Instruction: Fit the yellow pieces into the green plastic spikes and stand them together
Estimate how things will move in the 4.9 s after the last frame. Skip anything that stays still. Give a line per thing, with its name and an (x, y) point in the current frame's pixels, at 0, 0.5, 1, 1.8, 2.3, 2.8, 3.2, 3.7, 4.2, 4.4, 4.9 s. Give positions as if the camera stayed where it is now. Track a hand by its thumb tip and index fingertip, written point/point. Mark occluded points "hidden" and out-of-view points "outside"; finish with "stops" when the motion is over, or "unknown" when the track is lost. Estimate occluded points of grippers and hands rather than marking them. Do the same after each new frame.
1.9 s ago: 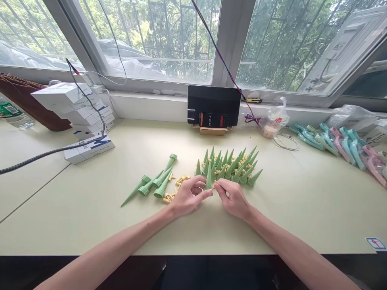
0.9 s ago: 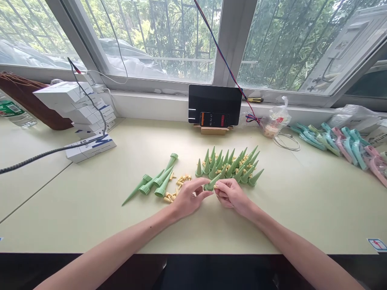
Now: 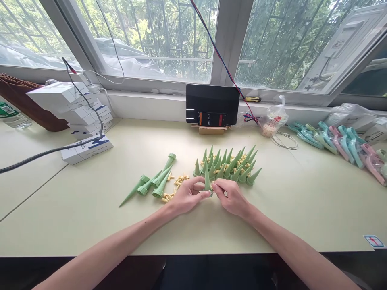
green plastic spike: (207, 179) (208, 178) (207, 181) (207, 182) (207, 183) (207, 181) (206, 186) (202, 195) (204, 199) stops
yellow plastic valve body: (212, 186) (212, 185) (213, 190) (211, 193) (211, 194) (212, 192) (210, 188) (209, 198) stops
left hand: (211, 191)/(206, 189) (211, 189)/(208, 187) (213, 191)/(216, 189) (211, 191)/(213, 199) (211, 191)/(211, 200) (212, 190)/(214, 197) (209, 188)/(209, 192) (198, 173)/(197, 171) (183, 164)/(187, 164) (179, 164)/(184, 166) (177, 172)/(181, 176)
right hand: (214, 185)/(223, 195) (214, 184)/(220, 195) (210, 192)/(212, 194) (209, 195)/(210, 200) (208, 194)/(211, 200) (209, 193)/(211, 198) (213, 188)/(212, 194) (210, 193)/(214, 202) (214, 193)/(219, 201) (213, 190)/(219, 199) (214, 184)/(218, 191)

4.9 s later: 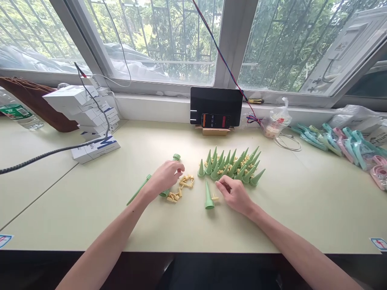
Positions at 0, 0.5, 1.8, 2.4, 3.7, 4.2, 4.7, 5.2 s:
green plastic spike: (208, 197) (208, 197) (208, 197) (208, 197) (210, 205) (207, 202) (208, 202) (209, 198)
small yellow plastic pin: hidden hidden hidden (211, 186) (218, 178) stops
left hand: (181, 172)/(185, 176) (188, 175)/(186, 180) (210, 188)/(213, 189) (213, 189)/(212, 186) (214, 195)/(208, 203) (212, 189)/(199, 202) (212, 190)/(201, 202) (212, 188)/(206, 197)
right hand: (218, 183)/(222, 191) (218, 183)/(231, 193) (218, 183)/(226, 192) (215, 187)/(215, 193) (222, 179)/(223, 187) stops

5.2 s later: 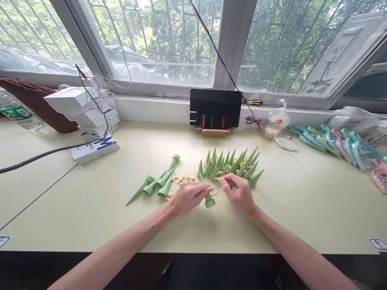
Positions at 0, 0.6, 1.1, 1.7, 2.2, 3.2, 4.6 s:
green plastic spike: (208, 198) (206, 181) (203, 173) (206, 176) stops
yellow plastic valve body: (214, 193) (214, 180) (212, 176) (214, 179) stops
left hand: (211, 189)/(205, 198) (213, 193)/(211, 176) (207, 185)/(212, 171) (207, 186)/(209, 165) stops
right hand: (221, 179)/(222, 186) (221, 180)/(221, 182) (223, 179)/(223, 182) (221, 180)/(219, 183) (219, 182)/(216, 181) stops

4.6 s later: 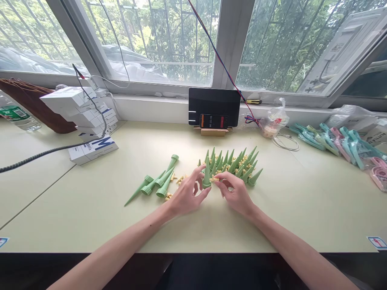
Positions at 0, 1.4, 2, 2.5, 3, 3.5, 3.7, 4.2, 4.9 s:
right hand: (217, 181)/(214, 181) (217, 179)/(222, 192) (215, 182)/(222, 194) (216, 183)/(222, 197) (215, 182)/(218, 187) (216, 182)/(217, 187) (217, 181)/(220, 191) (219, 179)/(221, 193) (216, 182)/(217, 187)

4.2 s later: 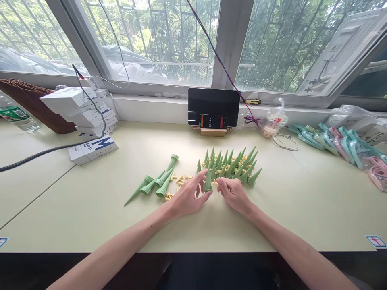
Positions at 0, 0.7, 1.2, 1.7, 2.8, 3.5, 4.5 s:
left hand: (209, 193)/(211, 171) (209, 191)/(209, 170) (209, 192)/(211, 172) (209, 189)/(209, 169) (210, 193)/(211, 173) (213, 185)/(212, 187) (212, 184)/(210, 186)
right hand: (218, 179)/(221, 193) (216, 181)/(216, 187) (217, 180)/(221, 193) (214, 182)/(215, 182) (217, 181)/(223, 193) (213, 185)/(216, 195) (212, 188)/(212, 191)

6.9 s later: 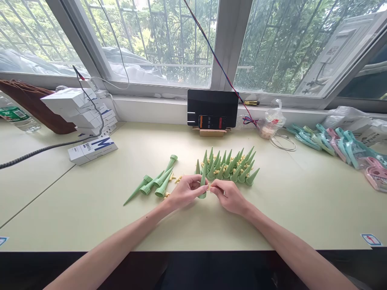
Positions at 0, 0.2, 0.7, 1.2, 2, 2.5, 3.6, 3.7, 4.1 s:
green plastic spike: (203, 180) (203, 181) (203, 181) (203, 181) (203, 181) (202, 180) (186, 163) (187, 163) (191, 168)
yellow plastic valve body: (209, 187) (209, 187) (208, 187) (209, 187) (209, 187) (208, 185) (190, 162) (190, 162) (194, 166)
small yellow plastic pin: (211, 188) (211, 188) (211, 188) (211, 188) (211, 188) (211, 186) (192, 160) (193, 160) (195, 165)
left hand: (209, 186)/(209, 187) (209, 186)/(209, 188) (209, 187)/(209, 189) (209, 187)/(208, 190) (209, 187)/(208, 190) (209, 186)/(208, 187) (190, 162)/(189, 168) (191, 163)/(189, 170) (193, 167)/(193, 169)
right hand: (211, 187)/(213, 195) (211, 188)/(213, 195) (211, 187)/(216, 196) (211, 188)/(215, 196) (210, 187)/(214, 196) (213, 182)/(215, 194) (208, 189)/(222, 197) stops

